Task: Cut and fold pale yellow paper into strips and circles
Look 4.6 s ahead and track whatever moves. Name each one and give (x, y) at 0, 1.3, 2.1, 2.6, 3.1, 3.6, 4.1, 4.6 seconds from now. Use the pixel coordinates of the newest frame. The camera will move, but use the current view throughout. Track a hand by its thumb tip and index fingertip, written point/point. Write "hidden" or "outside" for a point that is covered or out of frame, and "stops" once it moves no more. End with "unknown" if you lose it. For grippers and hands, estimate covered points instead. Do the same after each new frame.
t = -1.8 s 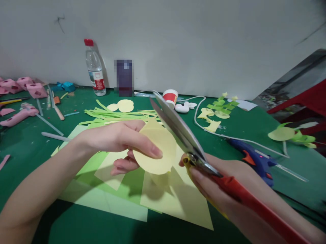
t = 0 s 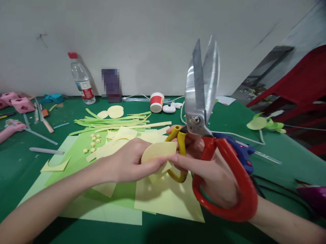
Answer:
scissors with red and yellow handles: (203, 134) (218, 130) (171, 161) stops
pale yellow paper circle: (158, 156) (161, 163) (130, 137) (132, 137) (131, 138) (130, 138) (129, 136) (127, 134)
pale yellow paper circle: (171, 146) (175, 149) (139, 114) (141, 115) (141, 113) (141, 113) (140, 111) (138, 110)
left hand: (169, 159)/(154, 173) (168, 162)/(149, 178) (134, 134)/(121, 162) (135, 135)/(124, 163) (135, 136)/(124, 164) (133, 135)/(120, 165) (130, 133)/(125, 166) (131, 131)/(121, 161)
right hand: (167, 152)/(166, 134) (172, 148)/(174, 148) (156, 172)/(154, 176) (158, 173)/(157, 180) (160, 170)/(160, 181) (160, 167)/(145, 159) (163, 179)/(149, 174) (162, 177)/(143, 163)

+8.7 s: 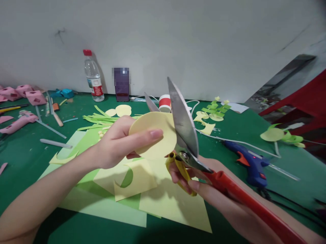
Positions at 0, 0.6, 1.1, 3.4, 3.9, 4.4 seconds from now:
pale yellow paper circle: (154, 136) (154, 135) (154, 134) (146, 141) (142, 142) (138, 143)
left hand: (163, 133)/(138, 155) (163, 133)/(135, 152) (164, 134)/(136, 152) (154, 144)/(126, 149) (151, 145)/(126, 147) (148, 147)/(122, 148)

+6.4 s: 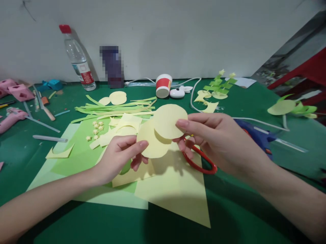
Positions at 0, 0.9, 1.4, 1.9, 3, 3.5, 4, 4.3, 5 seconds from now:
pale yellow paper circle: (171, 121) (165, 130) (161, 133) (158, 136) (161, 135) (156, 141) (157, 138) (158, 139) (158, 142)
pale yellow paper circle: (152, 140) (147, 135) (144, 132) (141, 134) (141, 134) hidden hidden hidden hidden
left hand: (147, 144)/(143, 159) (145, 140)/(138, 127) (144, 145)/(141, 145) (146, 147)/(149, 143) (146, 137)/(142, 117) (145, 140)/(155, 130) (145, 146)/(153, 133) (151, 146)/(153, 143) (153, 146)/(155, 147)
right hand: (174, 126)/(175, 135) (165, 131)/(163, 128) (162, 133)/(164, 129) (159, 137)/(160, 133) (160, 133)/(164, 137) (154, 138)/(156, 134) (161, 137)/(158, 136) (165, 140)/(161, 139) (165, 140)/(161, 140)

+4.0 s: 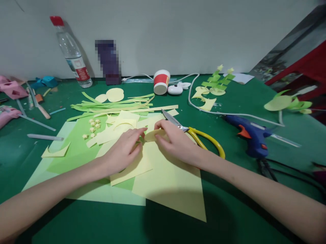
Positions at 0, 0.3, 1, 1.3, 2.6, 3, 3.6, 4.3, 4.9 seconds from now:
pale yellow paper circle: (153, 136) (155, 136) (155, 139) (153, 139) (99, 96) (99, 96) (98, 95) (106, 92) (152, 137)
left hand: (142, 144)/(150, 130) (147, 143)/(150, 140) (149, 144)/(152, 145) (146, 141)/(148, 145) (100, 95)/(99, 88) (105, 99)/(104, 92) (102, 97)/(101, 91) (106, 89)/(105, 92) (139, 164)/(142, 138)
right hand: (158, 134)/(155, 133) (162, 137)/(158, 137) (162, 137)/(157, 137) (160, 136)/(156, 138) (152, 131)/(149, 135) (152, 133)/(149, 137) (152, 132)/(149, 136) (152, 138)/(151, 142) (158, 140)/(168, 143)

